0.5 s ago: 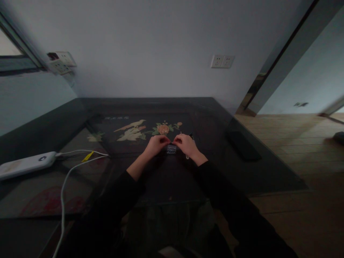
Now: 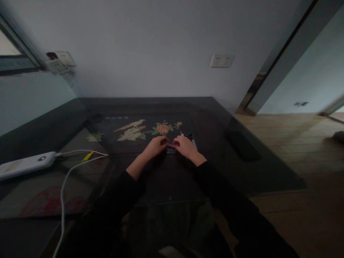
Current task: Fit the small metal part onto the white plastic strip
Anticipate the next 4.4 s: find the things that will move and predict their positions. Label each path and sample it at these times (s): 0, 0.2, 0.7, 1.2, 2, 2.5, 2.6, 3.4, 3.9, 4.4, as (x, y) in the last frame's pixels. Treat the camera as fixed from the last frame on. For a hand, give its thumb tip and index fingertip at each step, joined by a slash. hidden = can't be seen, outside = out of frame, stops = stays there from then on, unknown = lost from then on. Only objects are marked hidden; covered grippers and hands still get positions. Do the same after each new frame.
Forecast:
small clear plastic blade case: (171, 150) (171, 150) (171, 150) (171, 150) (171, 150) (171, 150) (171, 150) (173, 146) (206, 137) (205, 141)
right hand: (172, 146)/(174, 147) (171, 147)/(173, 147) (172, 147)/(173, 146) (173, 148)/(174, 146) (172, 148)/(175, 146) (173, 147)/(175, 146) (173, 146)/(175, 146) (168, 151)/(172, 143) (202, 140)/(203, 134) (202, 146)/(201, 139)

